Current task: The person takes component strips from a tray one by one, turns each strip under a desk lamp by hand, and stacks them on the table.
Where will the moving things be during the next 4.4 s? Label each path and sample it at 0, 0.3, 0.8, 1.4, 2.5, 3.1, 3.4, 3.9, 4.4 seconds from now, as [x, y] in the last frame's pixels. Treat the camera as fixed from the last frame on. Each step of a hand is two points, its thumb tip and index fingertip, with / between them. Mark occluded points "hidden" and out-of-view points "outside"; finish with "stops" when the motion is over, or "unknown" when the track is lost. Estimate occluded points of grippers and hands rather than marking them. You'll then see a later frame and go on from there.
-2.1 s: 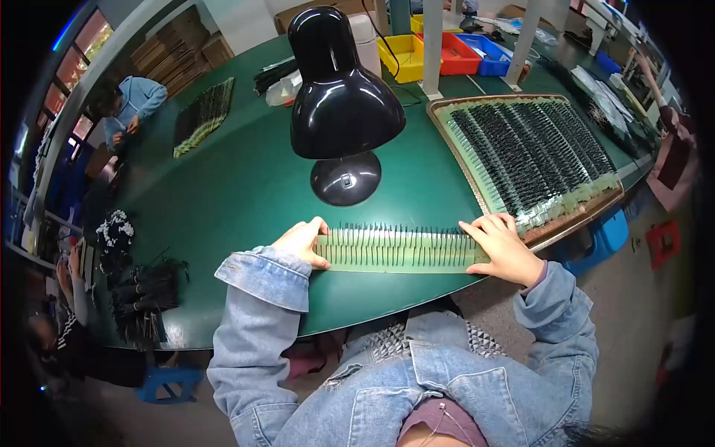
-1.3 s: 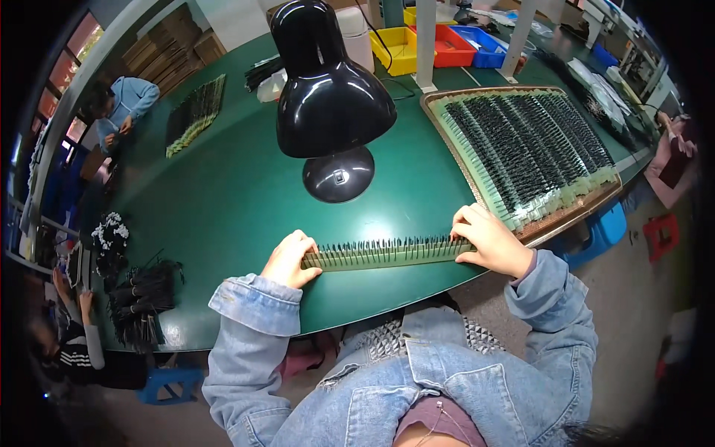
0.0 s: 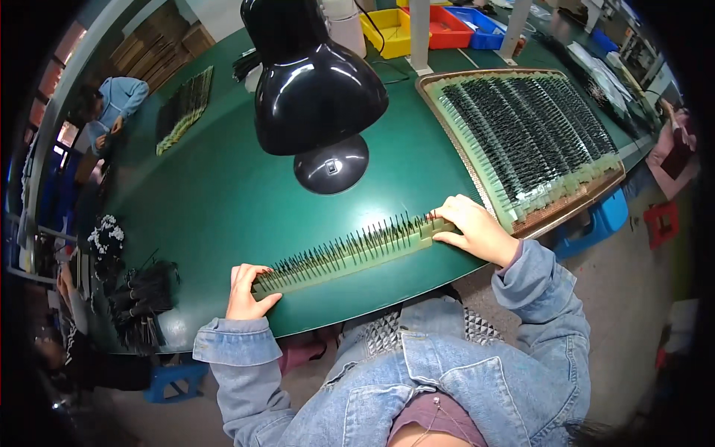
bunch of green component strips: [351, 255] [352, 266] [342, 268] [326, 198] [337, 218] [339, 220] [339, 219] [339, 218] [363, 203]
left hand: [274, 292]/[268, 278] [270, 296]/[268, 284] [267, 296]/[263, 287] [219, 238]/[233, 235] [209, 267]/[212, 255] [209, 276]/[211, 261] [209, 276]/[211, 261] [213, 261]/[220, 249] [253, 233]/[261, 228]
right hand: [441, 237]/[438, 216] [434, 249]/[416, 216] [426, 244]/[418, 235] [427, 154]/[418, 150] [436, 170]/[419, 168] [437, 172]/[420, 168] [435, 171]/[419, 169] [440, 168]/[424, 164] [484, 153]/[469, 142]

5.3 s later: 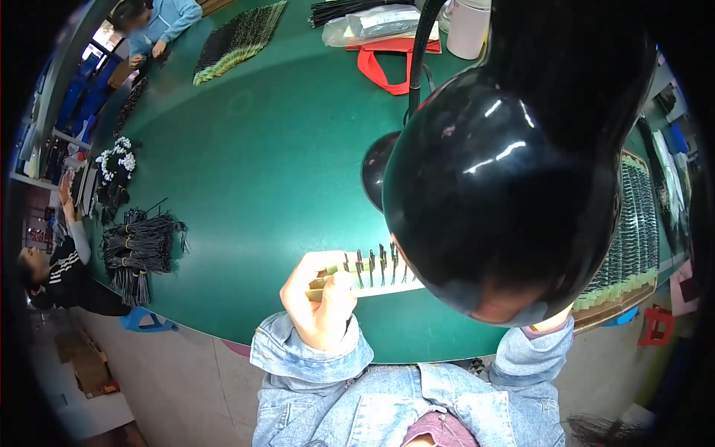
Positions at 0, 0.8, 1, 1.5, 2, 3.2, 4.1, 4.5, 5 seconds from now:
bunch of green component strips: [452, 263] [454, 264] [451, 266] [470, 255] [489, 262] [458, 262] [453, 301] [272, 206] [254, 157]
left hand: [337, 269]/[342, 260] [338, 264]/[325, 232] [333, 262]/[316, 219] [304, 254]/[286, 210] [266, 262]/[270, 216] [271, 251]/[299, 256] [357, 335]/[360, 321] [258, 285]/[267, 287] [236, 203]/[229, 205]
right hand: [557, 254]/[574, 226] [594, 241]/[579, 208] [594, 241]/[582, 209] [591, 250]/[572, 214] [588, 256]/[568, 229] [577, 249]/[563, 224] [552, 230]/[535, 215] [544, 295]/[535, 262] [554, 317]/[570, 310]

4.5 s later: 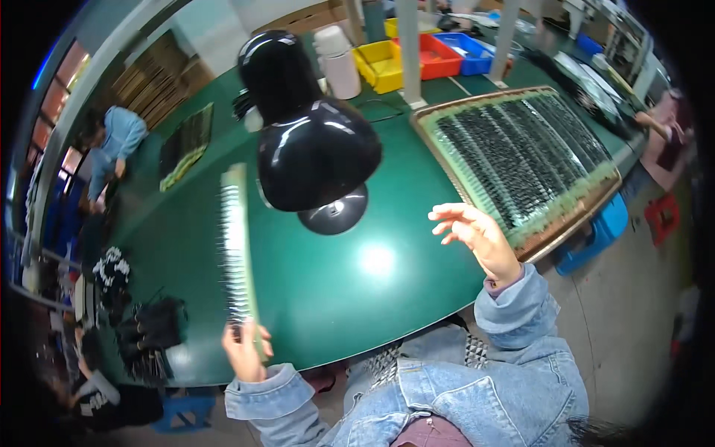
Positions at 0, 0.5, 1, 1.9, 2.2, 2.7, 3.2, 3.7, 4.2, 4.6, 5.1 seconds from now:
bunch of green component strips: [237, 248] [222, 232] stops
bunch of green component strips: [460, 173] [460, 173] [472, 184] [419, 237] [359, 258] [343, 243] [339, 266] [342, 265] [340, 274] [341, 264] [340, 270]
left hand: [246, 315]/[254, 318] [219, 272]/[215, 276] [220, 277]/[207, 269] [306, 266]/[323, 250] [256, 269]/[269, 263] [231, 269]/[251, 260] [219, 289]/[233, 269] [225, 307]/[246, 287] [219, 298]/[225, 282] [216, 318]/[224, 286] [213, 310]/[221, 291]
right hand: [457, 228]/[440, 210] [509, 252]/[520, 238] [508, 252]/[517, 244] [511, 264]/[504, 255] [458, 233]/[448, 236] [438, 180]/[422, 177] [431, 192]/[420, 196] [434, 196]/[426, 193] [428, 208]/[415, 197] [436, 195]/[432, 195] [437, 202]/[428, 192]

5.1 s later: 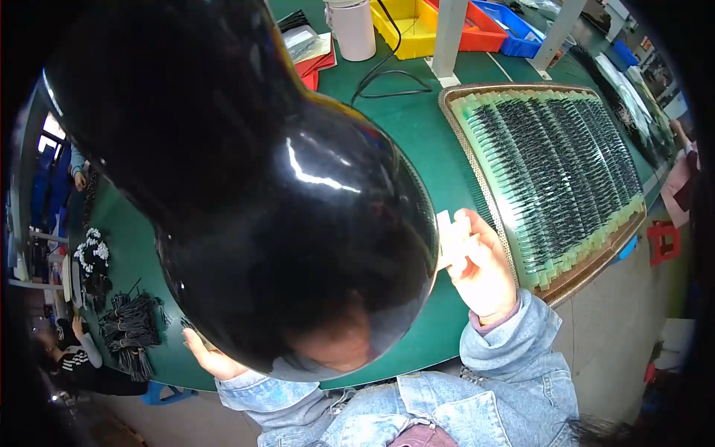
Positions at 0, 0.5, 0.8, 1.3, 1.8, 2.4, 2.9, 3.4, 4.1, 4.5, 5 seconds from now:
bunch of green component strips: [330, 285] [341, 293] [335, 297] [348, 294] [365, 283] [368, 278] [365, 289] [378, 288] [377, 274] [381, 281] [361, 282]
left hand: [187, 329]/[193, 305] [183, 323]/[196, 298] [187, 330]/[186, 314] [221, 325]/[225, 307] [242, 318]/[272, 314] [262, 313]/[289, 311] [266, 302]/[258, 279] [269, 314]/[271, 296] [252, 293]/[238, 259] [212, 299]/[204, 271] [193, 322]/[215, 322]
right hand: [466, 239]/[456, 219] [475, 262]/[461, 231] [471, 254]/[467, 224] [483, 228]/[488, 197] [516, 202]/[500, 184] [524, 197]/[506, 188] [540, 195]/[511, 174] [539, 199]/[518, 182] [524, 218]/[507, 197] [531, 234]/[489, 218] [520, 223]/[474, 230]

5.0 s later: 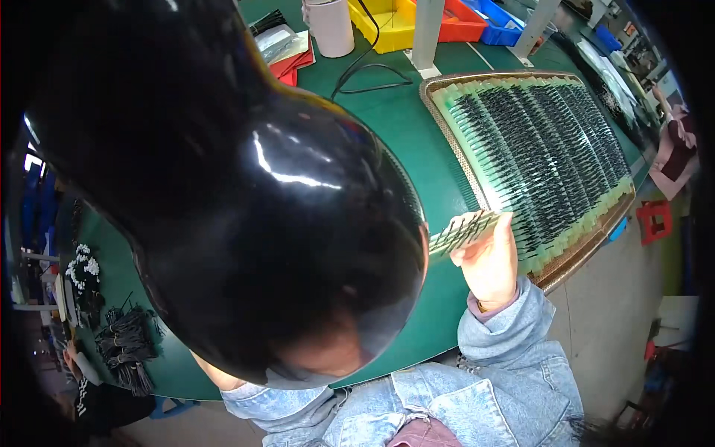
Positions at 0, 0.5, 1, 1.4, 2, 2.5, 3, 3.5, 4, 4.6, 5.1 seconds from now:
bunch of green component strips: [352, 279] [355, 267] [345, 288] [351, 283] [391, 290] [215, 268] [184, 233] [186, 245] stops
bunch of green component strips: [487, 173] [487, 173] [487, 173] [487, 173] [487, 173] [487, 173] [487, 173] [487, 173] [488, 175] [394, 252] [325, 255]
left hand: [186, 332]/[208, 330] [202, 317]/[207, 313] [235, 330]/[224, 324] [246, 326]/[247, 336] [312, 366]/[319, 337] [215, 344]/[227, 344] [187, 280]/[182, 284] [192, 292]/[174, 286] [222, 295]/[215, 287] [242, 282]/[281, 262] [185, 316]/[200, 304]
right hand: [509, 210]/[463, 220] [497, 213]/[460, 222] [509, 188]/[476, 176] [511, 189]/[490, 173] [516, 178]/[490, 171] [475, 192]/[445, 182] [520, 266]/[525, 252] [521, 276]/[537, 270] [525, 265]/[530, 262] [535, 271]/[523, 278] [469, 202]/[452, 198]

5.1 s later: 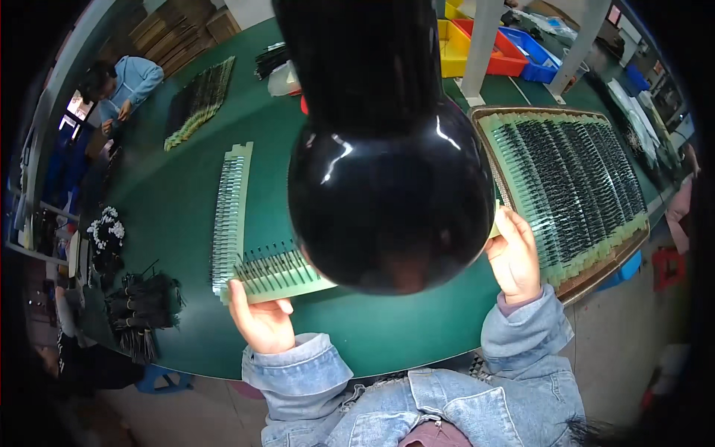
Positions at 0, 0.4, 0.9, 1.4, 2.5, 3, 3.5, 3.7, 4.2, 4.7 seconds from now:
bunch of green component strips: [369, 248] [376, 267] [375, 276] [379, 278] [399, 261] [405, 254] [412, 259] [414, 260] [414, 264] [405, 256]
left hand: [228, 280]/[247, 271] [220, 287]/[233, 272] [223, 282]/[232, 256] [223, 287]/[231, 262] [258, 291]/[262, 280] [278, 278]/[295, 269] [291, 267]/[297, 245] [291, 267]/[284, 237] [280, 268]/[274, 239] [290, 270]/[274, 241]
right hand: [503, 212]/[489, 208] [505, 223]/[483, 224] [500, 251]/[480, 258] [501, 248]/[484, 257] [503, 226]/[524, 194] [526, 220]/[527, 196] [546, 205]/[533, 186] [550, 206]/[536, 185] [549, 210]/[536, 187] [549, 213]/[525, 188]

